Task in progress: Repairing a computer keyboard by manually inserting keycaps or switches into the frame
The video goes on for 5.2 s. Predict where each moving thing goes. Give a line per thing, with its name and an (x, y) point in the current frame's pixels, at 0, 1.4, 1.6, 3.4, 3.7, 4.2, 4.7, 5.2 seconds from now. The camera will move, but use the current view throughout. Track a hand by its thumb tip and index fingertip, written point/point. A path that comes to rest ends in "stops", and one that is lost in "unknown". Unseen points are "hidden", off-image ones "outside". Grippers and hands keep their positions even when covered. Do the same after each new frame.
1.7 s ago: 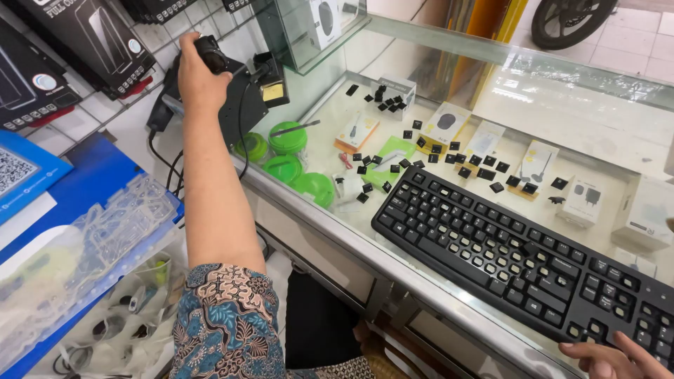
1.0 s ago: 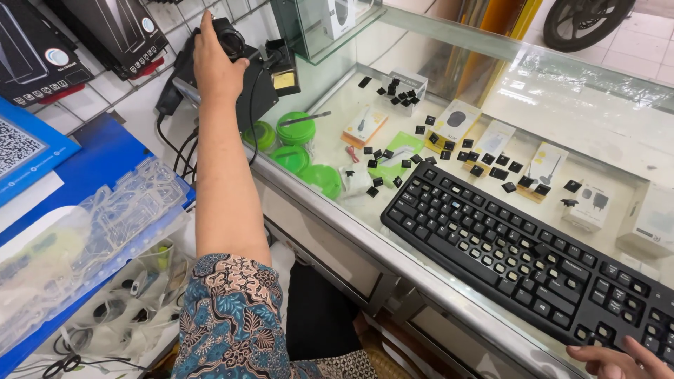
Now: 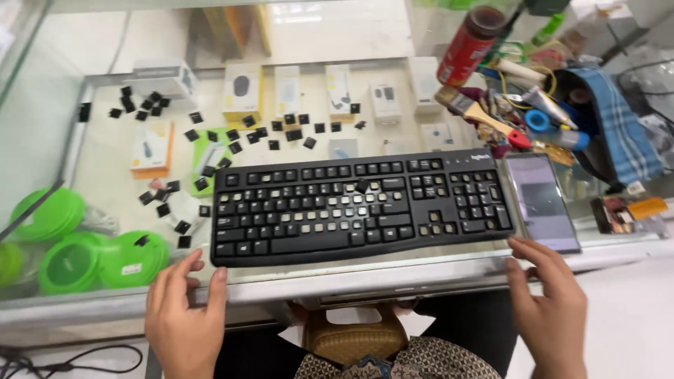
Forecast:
bunch of loose black keycaps: (172, 211) (172, 211) (172, 211) (145, 229) (172, 189) (172, 172) stops
left hand: (218, 270)/(199, 253) (146, 262)/(145, 253) (154, 264)/(165, 253) (146, 249)/(143, 222) (175, 202)/(163, 180) (150, 237)/(129, 211) (177, 205)/(166, 190) (158, 215)/(152, 197)
right hand: (512, 260)/(509, 244) (542, 260)/(575, 232) (473, 265)/(480, 234) unknown

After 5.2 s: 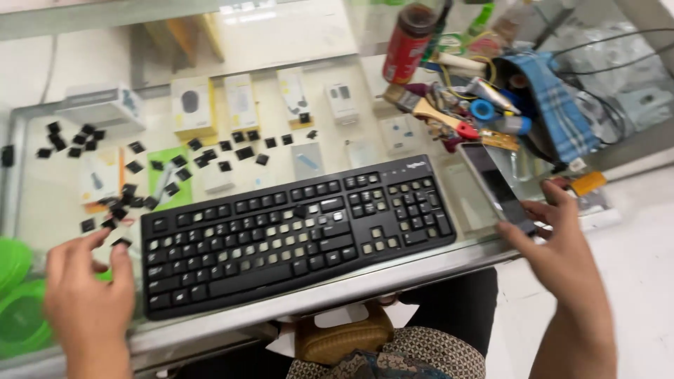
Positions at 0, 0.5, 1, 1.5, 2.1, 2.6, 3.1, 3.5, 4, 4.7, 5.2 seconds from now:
smartphone with lit screen: (497, 192) (356, 143) (355, 125) (360, 137) (354, 135) (352, 141) (353, 142) (352, 141) (356, 145) (371, 121) (366, 119)
left hand: (115, 250)/(105, 233) (146, 190)/(144, 174) (142, 172)/(142, 156) (144, 176)/(147, 161) (147, 178)/(151, 164) (147, 181)/(147, 170) (153, 184)/(156, 173) (156, 186)/(160, 172) (266, 191)/(272, 163) (347, 124)/(323, 87) (345, 135)/(330, 101)
right hand: (503, 228)/(541, 187) (387, 159)/(394, 126) (385, 141)/(374, 104) (401, 156)/(374, 109) (394, 149)/(354, 93) (363, 125)/(346, 108) (378, 155)/(356, 139) (381, 153)/(356, 140) (415, 128)/(383, 104) (430, 126)/(407, 104) (407, 125)/(392, 90)

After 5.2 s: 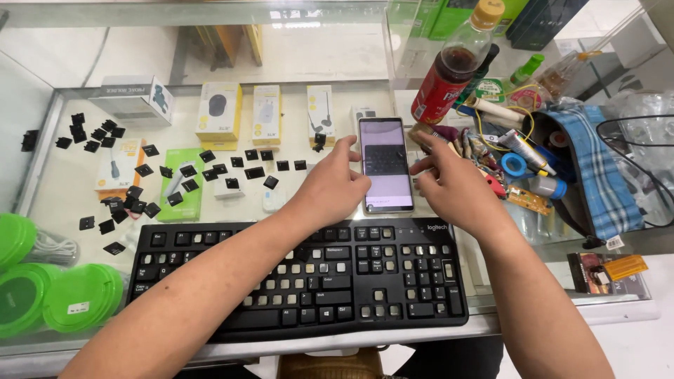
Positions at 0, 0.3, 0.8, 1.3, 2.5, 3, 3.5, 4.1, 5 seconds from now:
smartphone with lit screen: (385, 164) (385, 163) (389, 127) (395, 70) (408, 59) (389, 66) stops
black Logitech keyboard: (298, 279) (298, 279) (298, 279) (298, 279) (298, 279) (298, 279) (290, 272) (273, 275) (273, 275)
left hand: (360, 179)/(351, 139) (363, 178)/(347, 140) (372, 149)/(350, 106) (365, 94)/(371, 44) (371, 75)/(373, 43) (178, 252)/(195, 230) (129, 323)/(117, 304) (228, 201)/(230, 188) (57, 177)/(39, 164)
right hand: (428, 177)/(419, 137) (412, 170)/(411, 151) (415, 144)/(409, 119) (404, 114)/(414, 60) (391, 108)/(412, 74) (468, 253)/(468, 226) (454, 291)/(459, 261) (353, 206)/(348, 187) (369, 317)/(332, 209)

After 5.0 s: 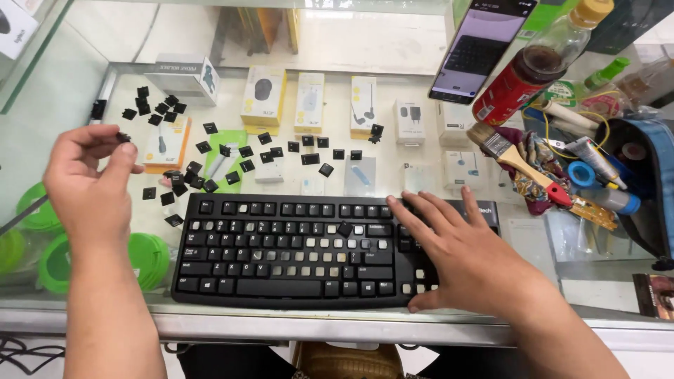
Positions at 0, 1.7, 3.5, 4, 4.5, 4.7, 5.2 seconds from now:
black keycap: (123, 138) (91, 166) (108, 188) stops
left hand: (131, 146)/(117, 133) (109, 160)/(100, 158) (90, 201)/(93, 182) (237, 158)/(253, 146) (205, 136)/(211, 127) (205, 131)/(208, 120) (177, 130)/(179, 123)

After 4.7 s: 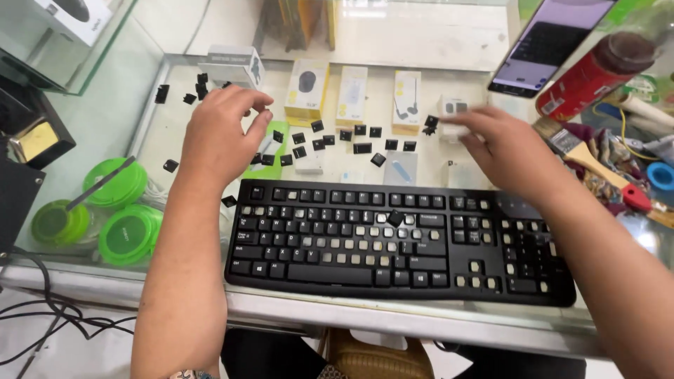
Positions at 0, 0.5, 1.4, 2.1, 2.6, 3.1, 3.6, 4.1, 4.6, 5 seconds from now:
black keycap: (432, 121) (446, 112) (315, 261) (315, 264) (315, 263) (319, 262) hidden hidden hidden hidden
left hand: (267, 114)/(270, 104) (241, 112)/(243, 106) (243, 112)/(246, 105) (246, 114)/(249, 107) (254, 115)/(255, 107) (253, 116)/(256, 106) (231, 112)/(241, 104) (266, 142)/(274, 136) (288, 165)/(272, 156) (282, 158)/(288, 144)
right hand: (464, 141)/(446, 127) (450, 121)/(438, 107) (320, 273)/(317, 265) (319, 274)/(317, 268) (314, 273)/(314, 267) (325, 272)/(320, 269) (503, 156)/(498, 149) (503, 187)/(495, 179) (507, 190)/(502, 185) (505, 191)/(499, 185)

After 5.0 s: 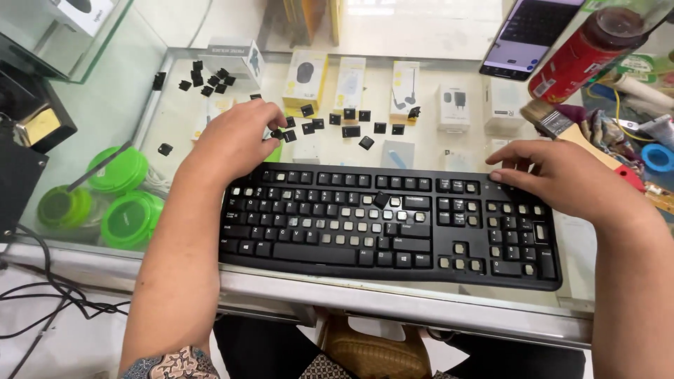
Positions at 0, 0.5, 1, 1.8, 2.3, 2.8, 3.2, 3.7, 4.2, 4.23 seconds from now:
black keycap: hidden hidden (276, 135) (253, 196) (291, 223) stops
left hand: (274, 143)/(279, 129) (276, 141)/(275, 134) (273, 141)/(275, 135) (256, 200)/(249, 197) (288, 229)/(287, 227) (290, 228)/(288, 230) (288, 226)/(286, 231) (285, 228)/(290, 229) stops
right hand: (495, 174)/(489, 169) (495, 174)/(490, 169) (496, 174)/(489, 169) (494, 170)/(490, 159) (495, 169)/(491, 155) (493, 174)/(488, 160) (492, 174)/(487, 162) (492, 175)/(489, 169) stops

